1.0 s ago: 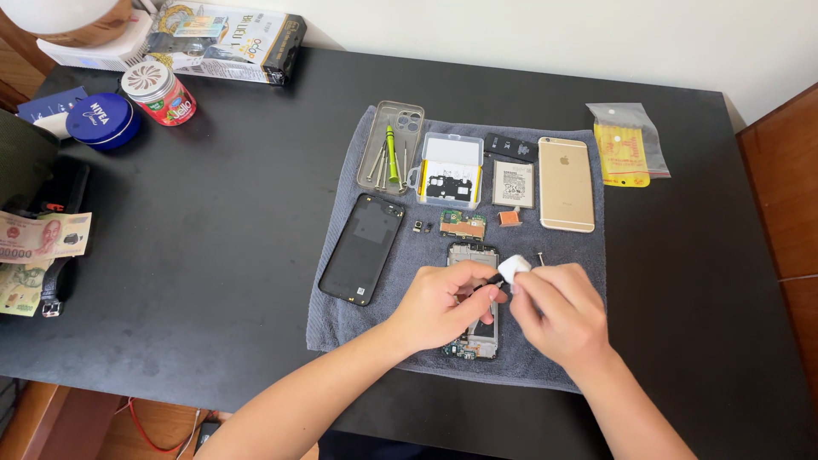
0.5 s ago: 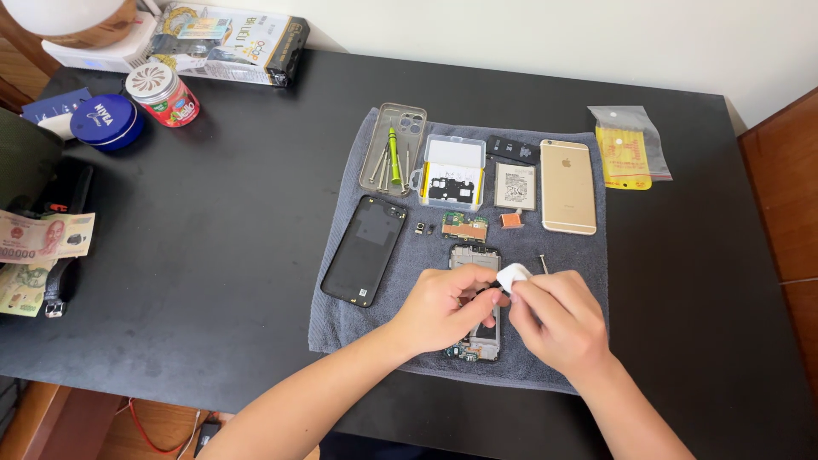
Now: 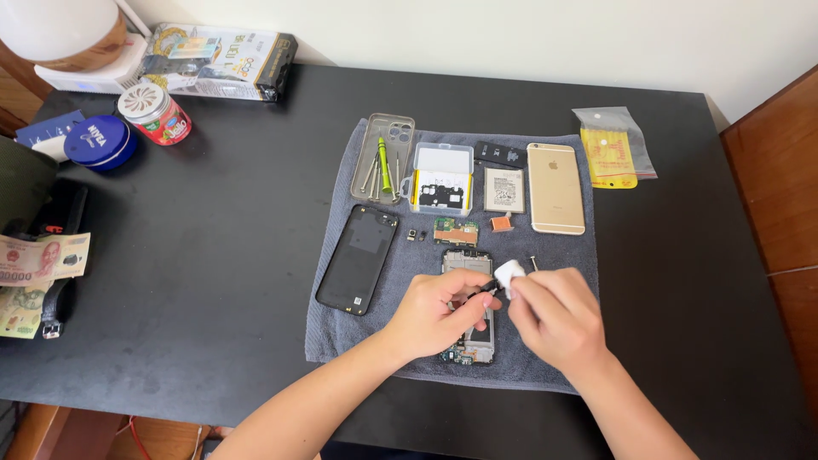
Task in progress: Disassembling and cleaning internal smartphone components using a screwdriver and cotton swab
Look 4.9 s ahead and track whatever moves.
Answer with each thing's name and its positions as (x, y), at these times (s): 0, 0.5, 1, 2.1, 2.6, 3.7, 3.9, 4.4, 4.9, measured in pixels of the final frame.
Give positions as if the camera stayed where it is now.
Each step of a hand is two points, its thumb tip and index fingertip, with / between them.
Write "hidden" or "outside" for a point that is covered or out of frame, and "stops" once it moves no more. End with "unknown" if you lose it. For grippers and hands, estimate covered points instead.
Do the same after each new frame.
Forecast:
white cleaning wipe: (509, 272) (509, 272) (496, 283) (502, 283) (562, 259) (536, 257) stops
small black plastic phone part: (488, 287) (489, 287) (501, 275) (504, 282) (438, 245) (486, 296) (502, 288) (505, 304) (499, 301)
left hand: (486, 296)/(496, 291) (485, 298)/(498, 289) (481, 291)/(499, 280) (487, 295)/(499, 284) (454, 251)/(458, 241) (485, 289)/(484, 281) (488, 296)/(493, 289) (491, 317)/(498, 295) (489, 319)/(506, 284)
right hand: (520, 285)/(510, 288) (524, 283)/(513, 289) (509, 293)/(496, 296) (506, 296)/(497, 294) (567, 267)/(559, 250) (504, 302)/(498, 303) (523, 288)/(513, 285) (515, 305)/(519, 314) (515, 295)/(505, 311)

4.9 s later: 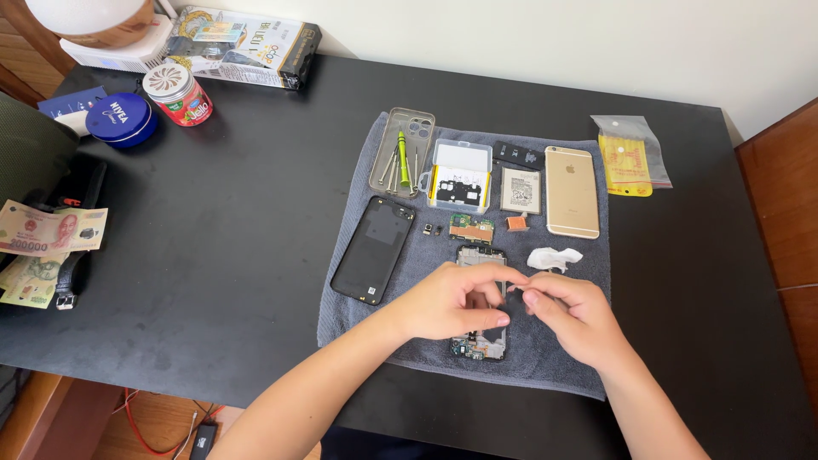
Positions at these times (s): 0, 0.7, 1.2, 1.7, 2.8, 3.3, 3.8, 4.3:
small black plastic phone part: (515, 299) (511, 305) (511, 310) (496, 340) (490, 321) stops
left hand: (504, 317)/(523, 282) (504, 326)/(530, 282) (497, 307)/(498, 307) (487, 350)/(490, 342) (487, 319)/(508, 301) (492, 305)/(488, 298) (489, 310)/(486, 307) (475, 299)/(486, 312)
right hand: (531, 294)/(519, 309) (523, 303)/(518, 304) (528, 312)/(538, 310) (517, 354)/(511, 354) (511, 314)/(510, 302) (500, 338)/(497, 322) (510, 329)/(500, 315) (519, 329)/(504, 317)

